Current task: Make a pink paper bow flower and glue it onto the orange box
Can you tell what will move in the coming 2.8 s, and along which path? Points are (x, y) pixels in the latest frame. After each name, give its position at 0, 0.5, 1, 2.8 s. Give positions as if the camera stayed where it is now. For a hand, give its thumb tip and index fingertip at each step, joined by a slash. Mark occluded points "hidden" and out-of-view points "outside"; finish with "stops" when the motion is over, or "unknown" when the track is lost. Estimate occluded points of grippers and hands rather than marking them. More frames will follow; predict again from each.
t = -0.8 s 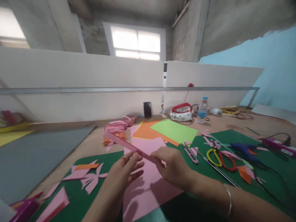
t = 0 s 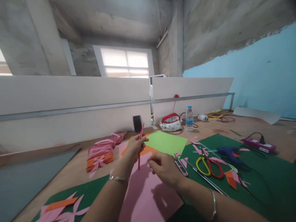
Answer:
folded pink paper strip: (140, 146) (131, 180) (135, 186) (132, 195)
left hand: (149, 136)/(149, 136) (125, 197)/(127, 198) (141, 176)/(145, 192) (140, 185)/(139, 189)
right hand: (152, 164)/(149, 167) (141, 177)/(142, 167) (146, 175)/(146, 168) (159, 171)/(150, 171)

